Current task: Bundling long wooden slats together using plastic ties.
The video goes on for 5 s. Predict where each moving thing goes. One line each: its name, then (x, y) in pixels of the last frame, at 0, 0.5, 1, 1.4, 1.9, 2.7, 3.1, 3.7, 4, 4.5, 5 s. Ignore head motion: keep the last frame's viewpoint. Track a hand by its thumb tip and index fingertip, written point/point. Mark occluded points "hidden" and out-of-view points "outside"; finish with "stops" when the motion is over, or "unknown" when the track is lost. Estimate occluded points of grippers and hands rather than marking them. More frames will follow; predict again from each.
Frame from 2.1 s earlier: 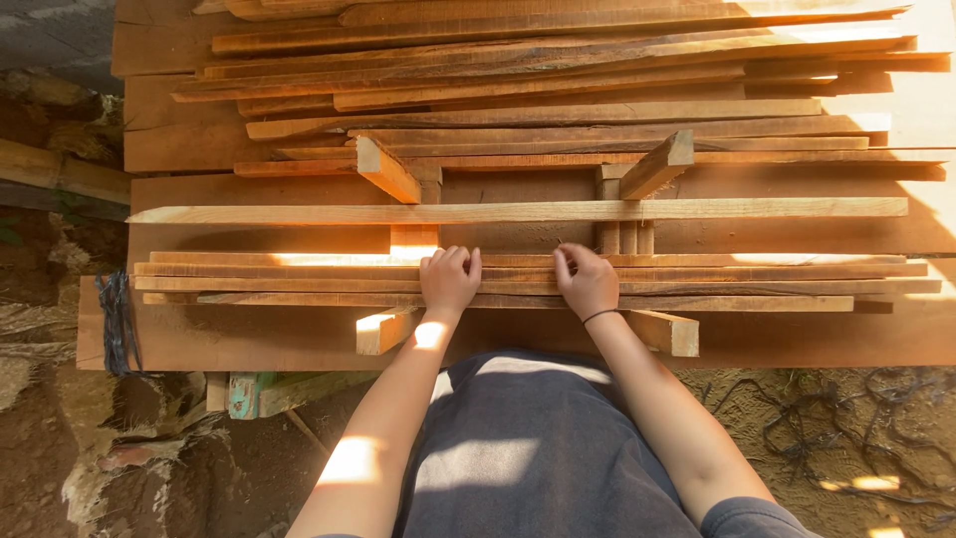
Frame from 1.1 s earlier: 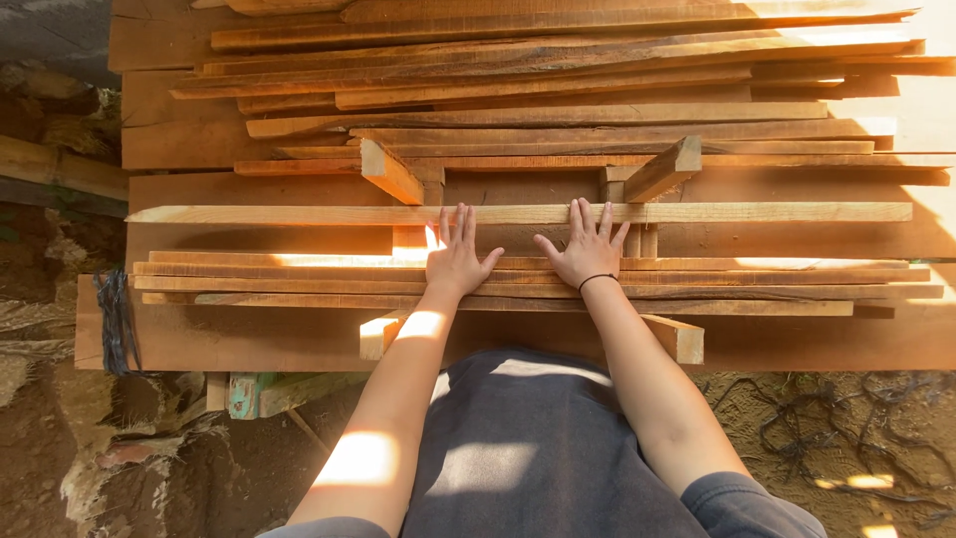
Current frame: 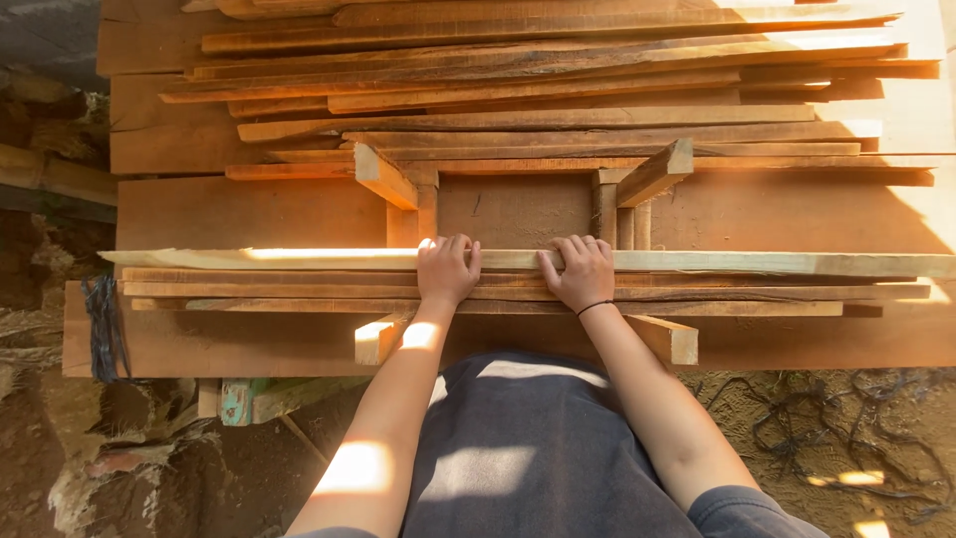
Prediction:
left hand: (476, 244)/(467, 250) (482, 246)/(469, 253) (486, 250)/(474, 248) (484, 247)/(475, 243) (477, 248)/(471, 251) (480, 263)/(471, 261) (478, 258)/(468, 261) (483, 314)/(485, 254) stops
right hand: (541, 256)/(552, 243) (531, 266)/(551, 249) (531, 265)/(548, 248) (533, 264)/(549, 242) (531, 269)/(545, 250) (520, 283)/(542, 258) (518, 278)/(534, 256) (548, 325)/(546, 252) stops

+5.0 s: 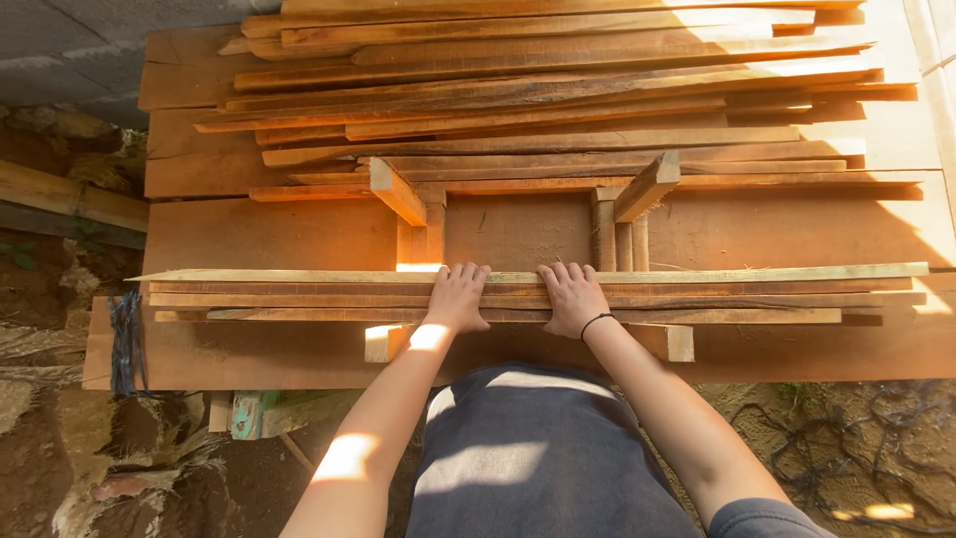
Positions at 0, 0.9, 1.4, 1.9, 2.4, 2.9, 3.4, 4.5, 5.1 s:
pale pointed wooden slat: (526, 276) (530, 279) (536, 228) (530, 222) (527, 224) (527, 225) (522, 224) (472, 208) (472, 208)
bundle of long brown wooden slats: (521, 299) (526, 300) (529, 251) (527, 244) (523, 247) (523, 247) (520, 250) (507, 233) (507, 233)
left hand: (481, 327)/(484, 270) (481, 271)/(493, 318) (472, 210)/(488, 255) (524, 249)/(521, 238) (505, 234)/(484, 211) (502, 236)/(482, 213) (496, 236)/(487, 208) (515, 230)/(501, 214) (232, 293)/(226, 288)
right hand: (549, 331)/(545, 269) (554, 334)/(546, 270) (556, 276)/(547, 218) (558, 264)/(542, 211) (559, 264)/(543, 210) (559, 264)/(541, 211) (556, 262)/(541, 209) (527, 257)/(544, 212) (259, 267)/(266, 248)

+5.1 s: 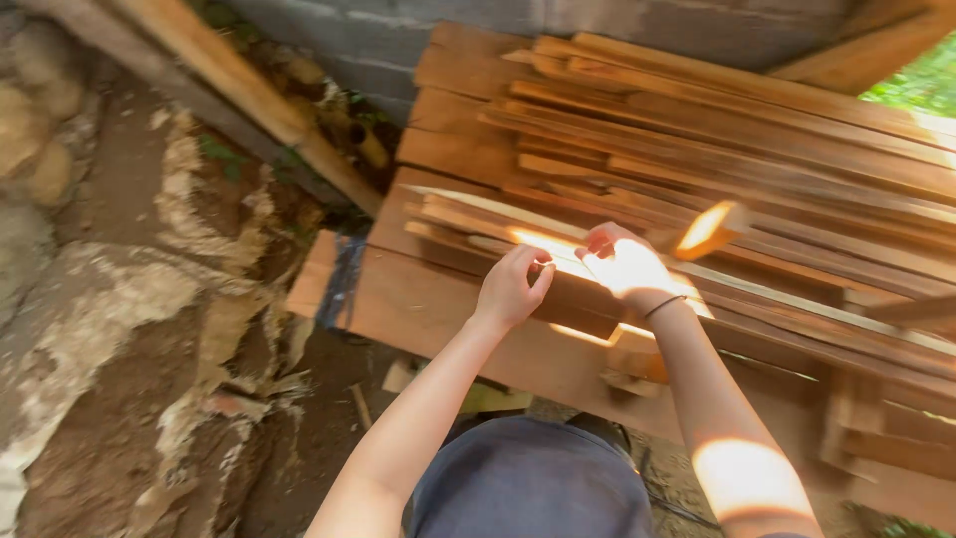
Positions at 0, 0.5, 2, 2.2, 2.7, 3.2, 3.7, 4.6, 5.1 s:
black plastic tie: hidden hidden (445, 258) (473, 241) (602, 238) (639, 303) (645, 305) (627, 280) (663, 261)
left hand: (551, 270)/(547, 262) (385, 260)/(384, 260) (410, 270)/(410, 271) (433, 270)/(434, 271) (504, 274)/(514, 282) (553, 298)/(567, 296) (570, 290)/(569, 294) (619, 304)/(621, 301) (674, 256)/(662, 271)
right hand: (580, 259)/(589, 244) (418, 261)/(424, 255) (441, 242)/(432, 243) (469, 225)/(464, 228) (602, 209)/(603, 212) (627, 259)/(633, 263) (634, 259)/(632, 264) (643, 267)/(641, 259) (658, 243)/(643, 240)

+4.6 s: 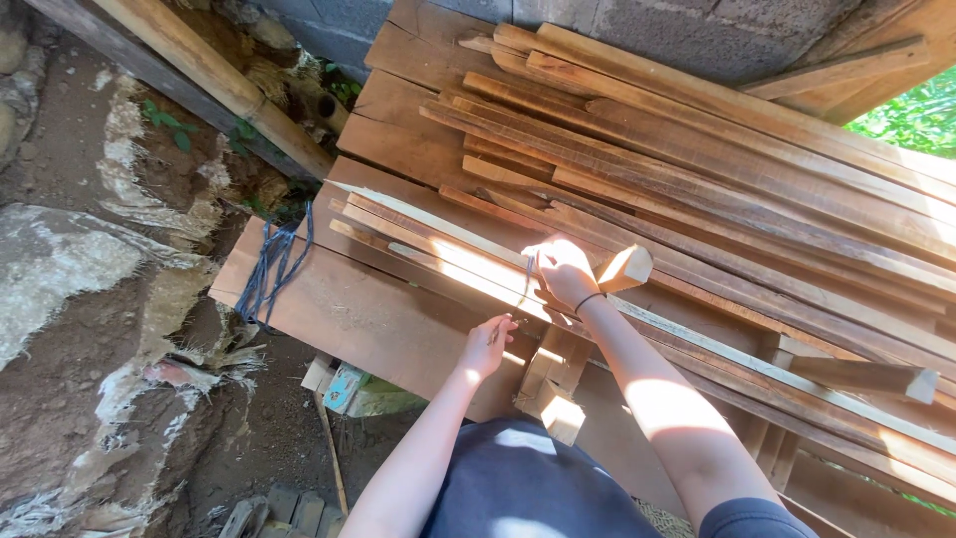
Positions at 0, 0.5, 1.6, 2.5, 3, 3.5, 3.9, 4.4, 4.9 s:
black plastic tie: (524, 293) (528, 281) (523, 276) (522, 282) (534, 273) (541, 258) (535, 279) (538, 284) (536, 276)
left hand: (506, 322)/(513, 318) (535, 277)/(531, 291) (515, 281)/(507, 283) (531, 277)/(518, 274) (532, 276)/(526, 298) (538, 258)/(537, 253) (538, 293)/(532, 314) (537, 301)/(531, 324) (523, 289)/(515, 308)
right hand: (545, 277)/(545, 267) (518, 264)/(510, 260) (531, 261)/(531, 264) (537, 280)/(528, 267) (540, 251)/(536, 254) (547, 236)/(544, 243) (541, 254)/(537, 257) (542, 249)/(539, 256) (535, 240)/(530, 249)

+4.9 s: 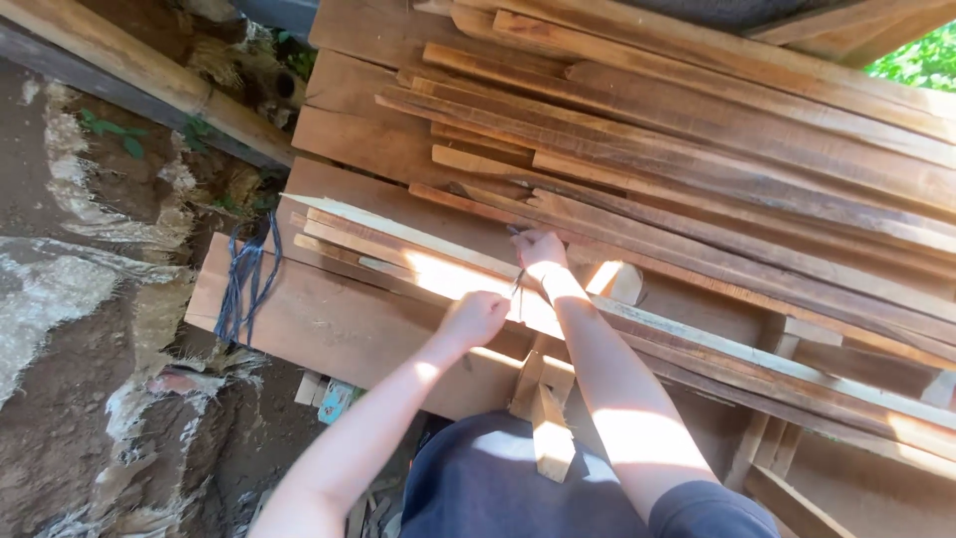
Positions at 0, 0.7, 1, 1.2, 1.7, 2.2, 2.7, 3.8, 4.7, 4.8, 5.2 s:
black plastic tie: (520, 282) (524, 248) (522, 247) (516, 250) (519, 253) (523, 256) (522, 257) (521, 276) (525, 291) stops
left hand: (504, 304)/(499, 324) (517, 185)/(508, 172) (522, 250)/(509, 257) (503, 253)/(501, 254) (508, 251)/(505, 256) (522, 250)/(519, 253) (525, 248)/(521, 255) (522, 236)/(511, 243) (348, 265)/(346, 260) (311, 281)/(312, 277) (277, 316)/(277, 301)
right hand: (516, 239)/(512, 249) (523, 239)/(515, 252) (520, 236)/(517, 255) (514, 240)/(514, 260) (518, 241)/(514, 260) (527, 239)/(521, 251) (530, 260)/(520, 249) (529, 305)/(544, 307) (409, 266)/(396, 251) (367, 277)/(354, 264) (292, 310)/(289, 301)

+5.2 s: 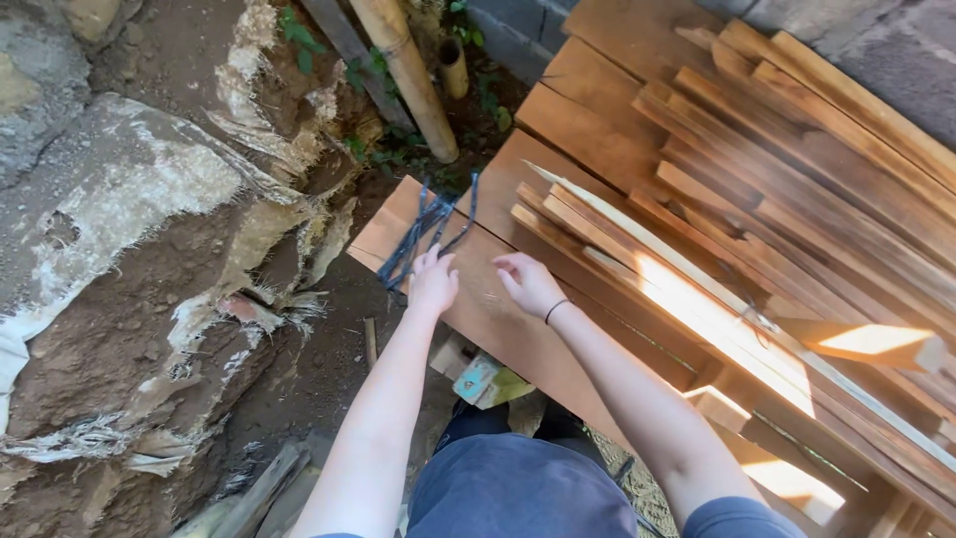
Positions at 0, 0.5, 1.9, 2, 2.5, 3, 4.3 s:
black plastic tie: (459, 236) (466, 254) (903, 471) (913, 493) (823, 537) (781, 505) (903, 485)
left hand: (455, 274)/(453, 259) (468, 278)/(464, 264) (916, 456)/(907, 443) (926, 478)/(912, 463) (884, 436)/(875, 409) (904, 416)/(858, 406) (927, 421)/(916, 429)
right hand: (501, 274)/(496, 264) (479, 270)/(482, 266) (933, 462)/(905, 446) (941, 485)/(918, 469) (832, 505)/(817, 495) (801, 459)/(791, 448) (927, 500)/(907, 504)

